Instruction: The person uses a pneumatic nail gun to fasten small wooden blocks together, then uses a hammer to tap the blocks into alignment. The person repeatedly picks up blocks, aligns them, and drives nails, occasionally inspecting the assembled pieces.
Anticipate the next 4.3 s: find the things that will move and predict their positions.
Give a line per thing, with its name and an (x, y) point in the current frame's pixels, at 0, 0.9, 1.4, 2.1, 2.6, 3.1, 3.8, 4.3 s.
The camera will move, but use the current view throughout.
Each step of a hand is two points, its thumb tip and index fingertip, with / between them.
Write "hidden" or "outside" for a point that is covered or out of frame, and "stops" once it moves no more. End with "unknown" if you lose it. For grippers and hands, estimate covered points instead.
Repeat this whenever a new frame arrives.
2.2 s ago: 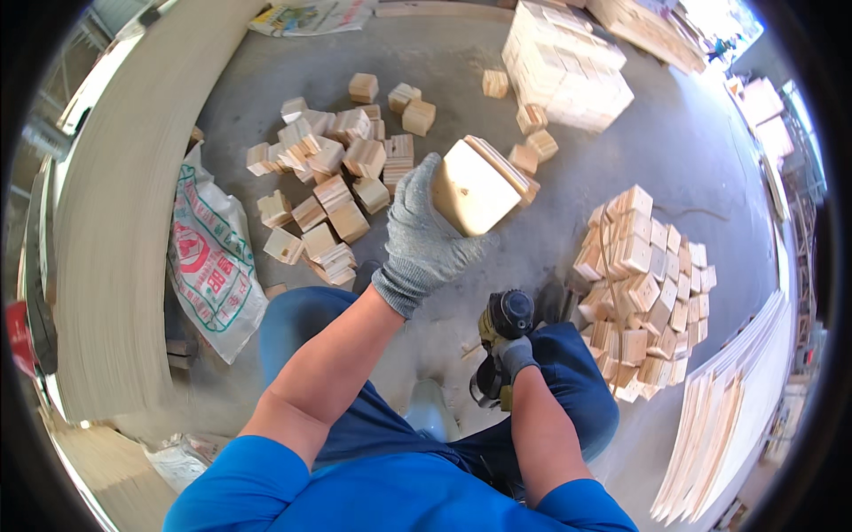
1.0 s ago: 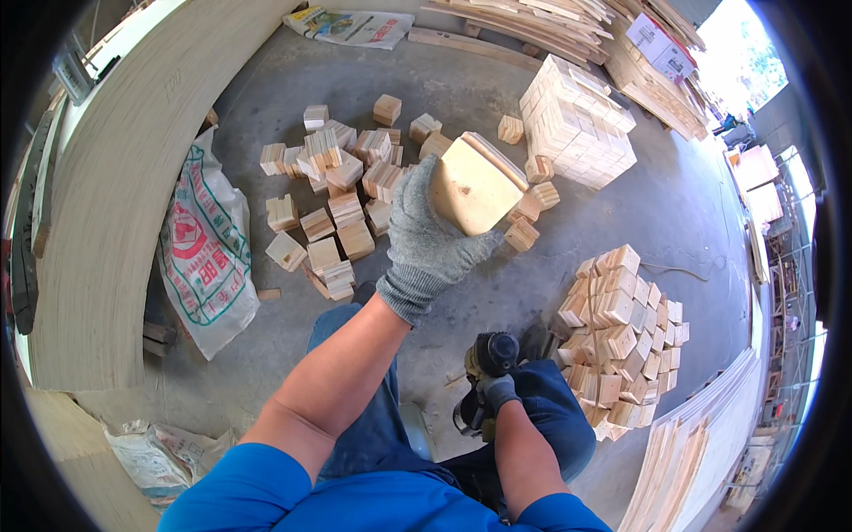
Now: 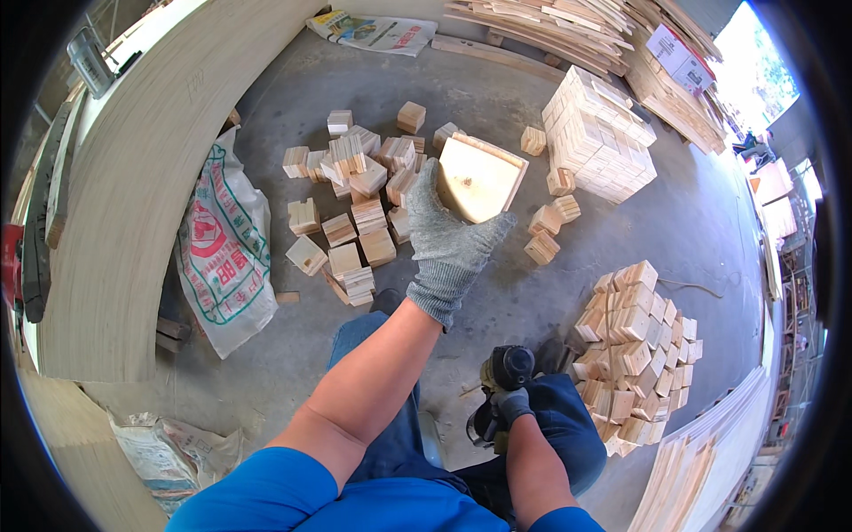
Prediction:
layered wooden block: (481, 177) (483, 174) (491, 174) (487, 171) (462, 173) (475, 202) (469, 335) (471, 328)
left hand: (511, 217)/(438, 166) (513, 215)/(441, 164) (520, 211)/(448, 164) (423, 171)/(465, 155) (411, 170)/(454, 150) (418, 183)/(453, 180) (457, 322)/(472, 324) (450, 319)/(467, 323)

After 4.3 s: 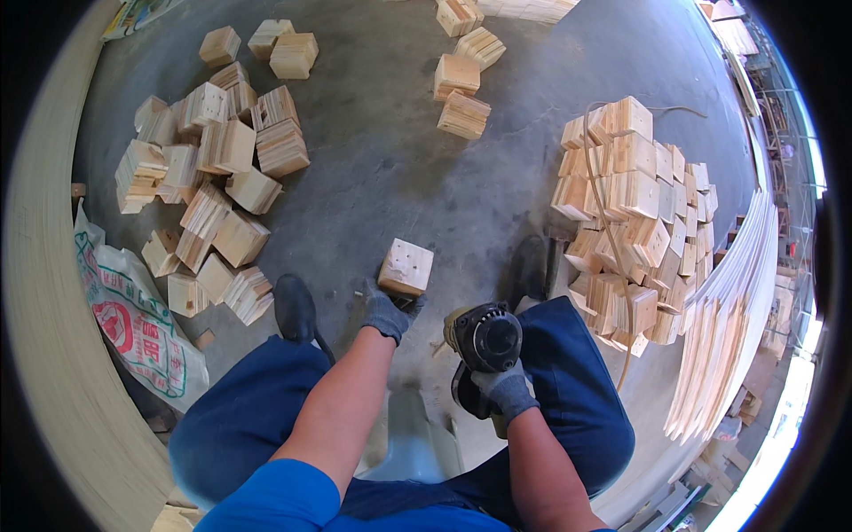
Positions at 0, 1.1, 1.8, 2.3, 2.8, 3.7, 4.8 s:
layered wooden block: (405, 269) (392, 296) stops
yellow and black pneumatic nail gun: (482, 347) (494, 330) (457, 315) (483, 317) (481, 334) (536, 370) (536, 452)
left hand: (374, 269)/(399, 261) (86, 266)/(117, 274) unknown
right hand: (476, 370)/(478, 343) (483, 359)/(487, 347) (450, 350)/(454, 337) (473, 353)/(478, 343) (470, 370)/(474, 342) (544, 412)/(545, 360) (596, 441)/(557, 409)

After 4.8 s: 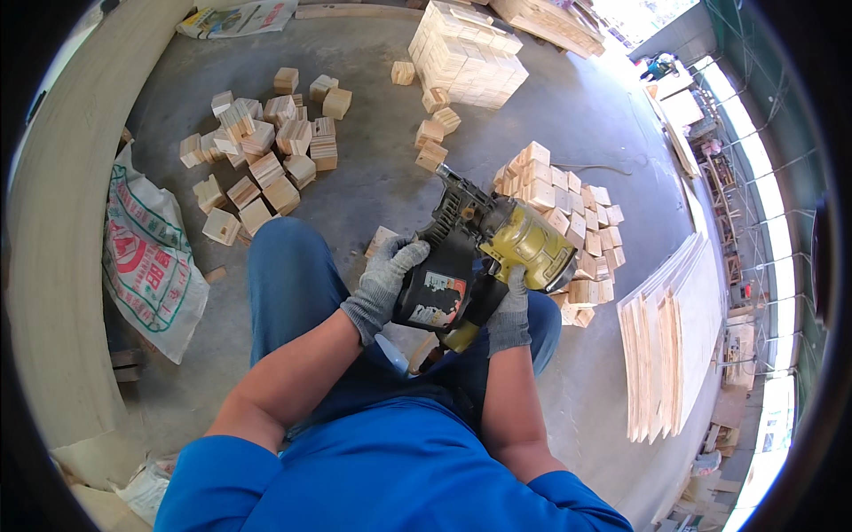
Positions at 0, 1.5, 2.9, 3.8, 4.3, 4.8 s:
layered wooden block: (382, 243) (382, 243) (388, 243) (343, 201) stops
yellow and black pneumatic nail gun: (482, 253) (472, 261) (447, 279) (417, 240) stops
left hand: (422, 245)/(422, 244) (415, 242)/(424, 247) (399, 267)/(380, 235) (345, 213)/(341, 187) (346, 216)/(335, 182) (386, 173)/(371, 153)
right hand: (522, 265)/(492, 258) (477, 276)/(468, 275) (466, 294)/(455, 302) (428, 257)/(419, 269) (427, 250)/(423, 257) (443, 308)/(443, 314)

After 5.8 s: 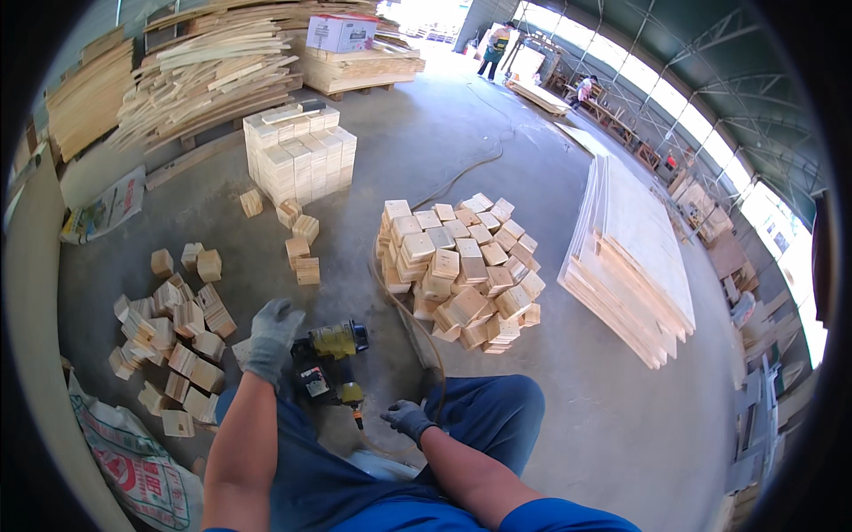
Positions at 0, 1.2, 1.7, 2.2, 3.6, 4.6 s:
left hand: (298, 313)/(291, 304) (292, 355)/(288, 342) (298, 359)/(294, 340) (302, 361)/(299, 344) (312, 352)/(300, 336) (312, 351)/(305, 344)
right hand: (378, 414)/(387, 415) (360, 367)/(374, 365) (336, 372)/(342, 364) (318, 365)/(318, 350) (325, 348)/(328, 345) (323, 348)/(327, 344)

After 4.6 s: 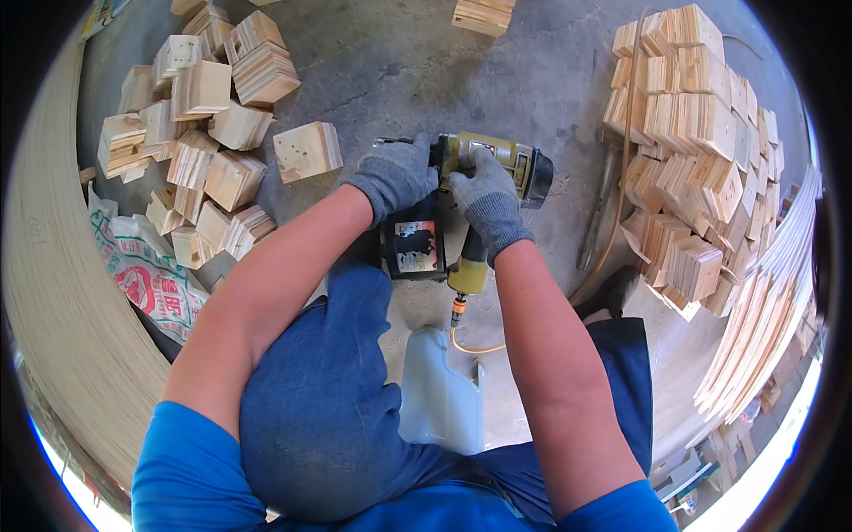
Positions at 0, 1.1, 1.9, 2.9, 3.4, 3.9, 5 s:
left hand: (432, 170)/(423, 144) (392, 192)/(409, 168) (390, 202)/(404, 175) (388, 213)/(402, 195) (382, 237)/(409, 229) (387, 228)/(396, 212) (403, 252)/(409, 225)
right hand: (456, 176)/(466, 163) (456, 178)/(468, 166) (416, 217)/(447, 193) (431, 211)/(455, 205) (454, 228)/(459, 233) (469, 279)/(468, 268) (426, 224)/(444, 204)

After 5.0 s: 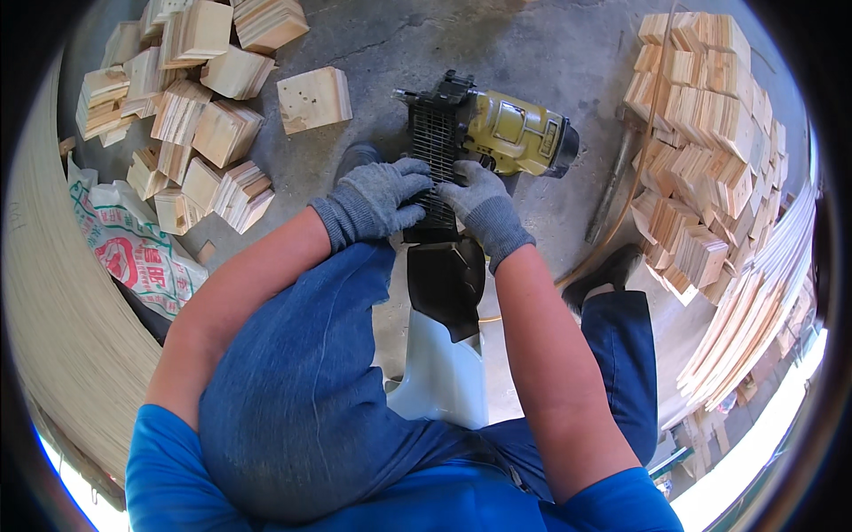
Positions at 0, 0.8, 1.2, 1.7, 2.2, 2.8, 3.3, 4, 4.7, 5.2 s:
left hand: (417, 214)/(424, 185) (421, 219)/(426, 174) (420, 217)/(428, 172) (419, 217)/(426, 174) (418, 213)/(426, 172) (416, 213)/(425, 170) (430, 170)/(430, 120) (430, 175)/(428, 127) stops
right hand: (442, 185)/(459, 166) (444, 176)/(458, 171) (442, 171)/(450, 172) (444, 158)/(447, 171) stops

